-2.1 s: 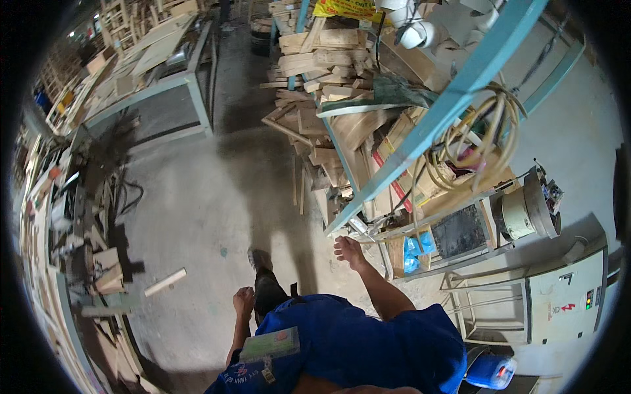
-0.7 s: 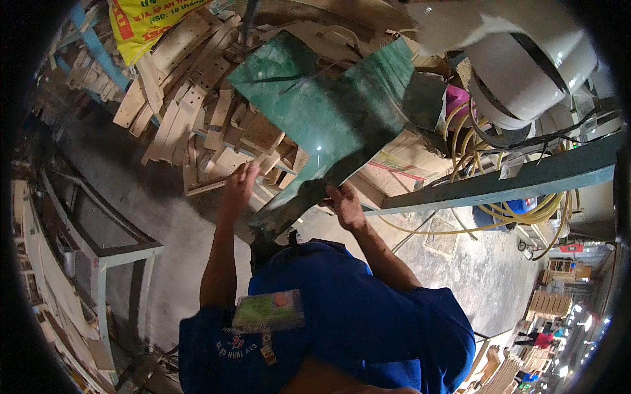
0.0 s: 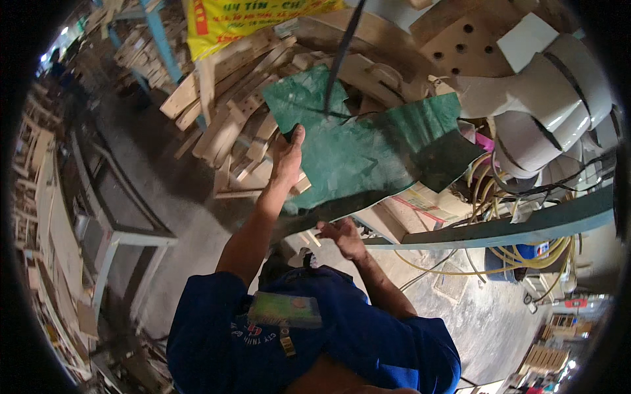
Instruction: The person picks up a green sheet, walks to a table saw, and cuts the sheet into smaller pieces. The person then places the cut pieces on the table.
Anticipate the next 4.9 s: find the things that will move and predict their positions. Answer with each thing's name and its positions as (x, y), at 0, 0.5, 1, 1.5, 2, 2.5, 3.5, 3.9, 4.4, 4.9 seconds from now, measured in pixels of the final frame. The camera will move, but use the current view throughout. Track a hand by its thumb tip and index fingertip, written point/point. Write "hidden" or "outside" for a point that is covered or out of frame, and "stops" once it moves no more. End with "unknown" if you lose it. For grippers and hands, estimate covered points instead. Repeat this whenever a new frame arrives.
large irregular green sheet: (360, 156) (290, 188) (201, 213) (106, 215) (77, 175) (66, 149) (60, 93) (62, 83) (63, 79) (58, 76)
left hand: (302, 125)/(301, 125) (227, 214)/(218, 202) (158, 287)/(147, 288) (128, 238)/(140, 226) (76, 188)/(84, 189) (63, 166)/(68, 166) (57, 105)/(58, 105) (61, 92)/(60, 92) (59, 85)/(58, 87) (54, 82)/(53, 83)
right hand: (323, 222)/(321, 214) (308, 208)/(303, 199) (236, 223)/(233, 210) (154, 214)/(154, 201) (150, 212)/(153, 215) (126, 152)/(131, 156) (106, 89)/(107, 92) (98, 84)/(100, 87) (102, 71)/(105, 72) (93, 66)/(95, 68)

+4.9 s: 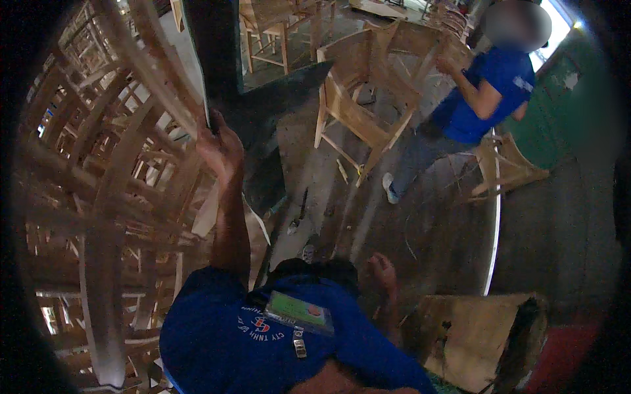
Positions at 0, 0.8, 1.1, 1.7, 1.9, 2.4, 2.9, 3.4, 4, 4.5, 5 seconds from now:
large irregular green sheet: (248, 116) (175, 45) (161, 47) (130, 44) (119, 48) (118, 42) (134, 25) (160, 13) outside outside outside
left hand: (215, 112)/(208, 101) (151, 49)/(147, 55) (147, 51)/(143, 56) (119, 48)/(120, 50) (108, 53)/(108, 57) (109, 47)/(109, 47) (125, 28)/(125, 28) (148, 20)/(151, 18) (187, 3)/(190, 3) outside outside
right hand: (371, 256)/(371, 251) (287, 88)/(284, 92) (265, 59)/(265, 65) (211, 57)/(213, 59) (188, 53)/(190, 56) (174, 58)/(176, 61) (170, 48)/(173, 50) (171, 8)/(175, 6) outside outside outside

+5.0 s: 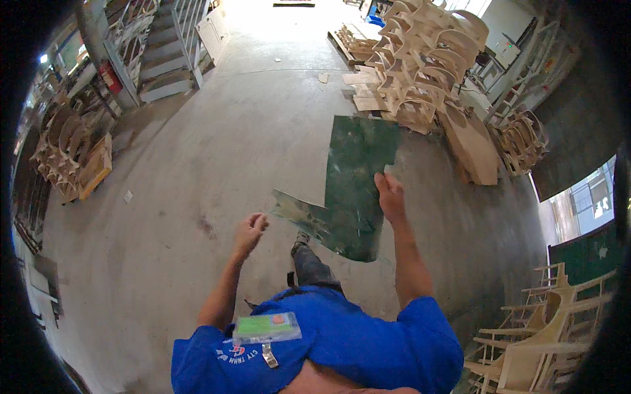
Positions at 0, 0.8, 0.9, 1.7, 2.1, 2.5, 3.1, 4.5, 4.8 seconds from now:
large irregular green sheet: (353, 202) (322, 40) (320, 37) outside outside outside outside outside outside
left hand: (263, 214)/(265, 215) (270, 30)/(267, 32) (273, 21)/(269, 22) outside outside outside outside outside outside
right hand: (378, 174)/(375, 181) (324, 21)/(327, 24) (322, 18)/(325, 21) (310, 3)/(308, 9) outside outside outside outside outside

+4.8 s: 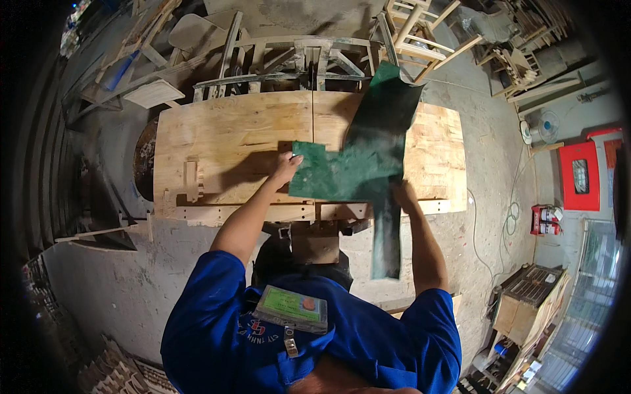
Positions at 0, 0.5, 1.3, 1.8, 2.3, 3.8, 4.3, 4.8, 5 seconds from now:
large irregular green sheet: (373, 158) (363, 138) (355, 142) (356, 143) (356, 143) (356, 143) (365, 134) (365, 132) (363, 129)
left hand: (301, 152)/(293, 161) (298, 135)/(288, 144) (294, 162)/(292, 143) (287, 158)/(289, 140) (295, 153)/(296, 138) (289, 159)/(289, 143) stops
right hand: (386, 181)/(391, 183) (379, 160)/(384, 163) (407, 201)/(418, 194) (331, 262)/(329, 262) (330, 203)/(328, 197) (435, 237)/(448, 226) (343, 178)/(343, 161) stops

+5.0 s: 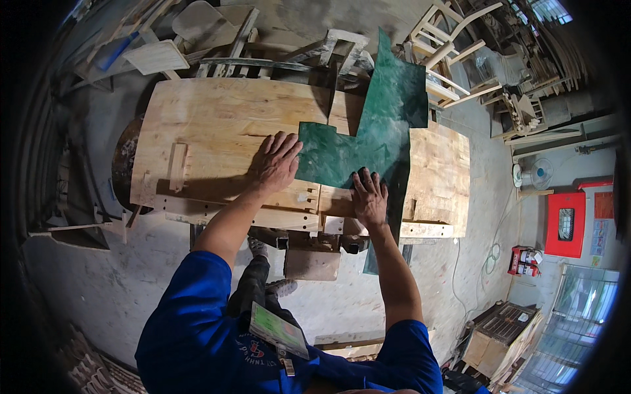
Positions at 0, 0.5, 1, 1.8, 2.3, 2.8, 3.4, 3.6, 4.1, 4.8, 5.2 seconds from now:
large irregular green sheet: (383, 144) (381, 144) (384, 143) (382, 144) (382, 143) (383, 141) (393, 145) (386, 140) (417, 156) (437, 190) (443, 186)
small green rectangular piece: hidden hidden hidden hidden hidden (314, 153) (314, 148) (301, 147) (305, 149) (312, 144) (323, 141)
left hand: (298, 160)/(301, 142) (297, 160)/(301, 142) (297, 160)/(301, 142) (296, 160)/(299, 145) (297, 160)/(300, 146) (297, 160)/(300, 145) (294, 151)/(297, 135) (290, 149)/(283, 130) (302, 166)/(296, 138) (287, 161)/(291, 132) (299, 152)/(309, 125)

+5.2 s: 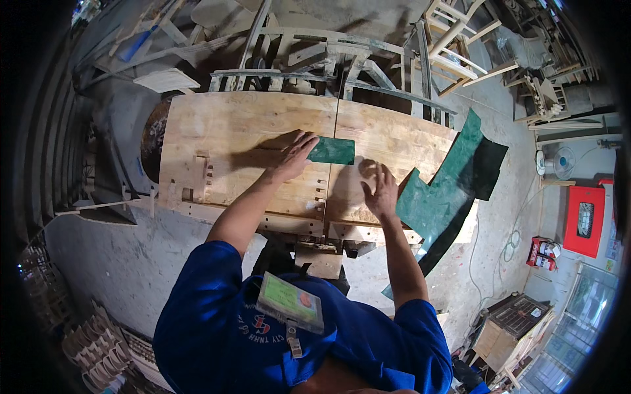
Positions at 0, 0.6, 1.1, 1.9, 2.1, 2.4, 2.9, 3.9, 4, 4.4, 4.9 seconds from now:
large irregular green sheet: (449, 192) (449, 192) (449, 192) (449, 192) (449, 192) (447, 192) (445, 196) (384, 251) (377, 254) (343, 245) (328, 241)
small green rectangular piece: (331, 151) (330, 152) (331, 152) (330, 151) (331, 150) (299, 151) (247, 150) stops
left hand: (309, 162)/(317, 136) (306, 162)/(304, 136) (311, 161)/(311, 134) (306, 161)/(307, 131) (308, 161)/(308, 134) (282, 161)/(273, 151) (243, 165)/(233, 160) (367, 206)/(361, 208) (360, 203)/(353, 206) (323, 198)/(320, 192) (285, 219)/(282, 211)
right hand: (364, 182)/(378, 160) (353, 169)/(357, 152) (351, 167)/(358, 146) (347, 167)/(356, 147) (357, 174)/(366, 155) (442, 219)/(465, 218) (441, 230)/(441, 227) (404, 308)/(405, 300) (401, 307)/(402, 299) (367, 297)/(367, 287) (353, 292)/(353, 283)

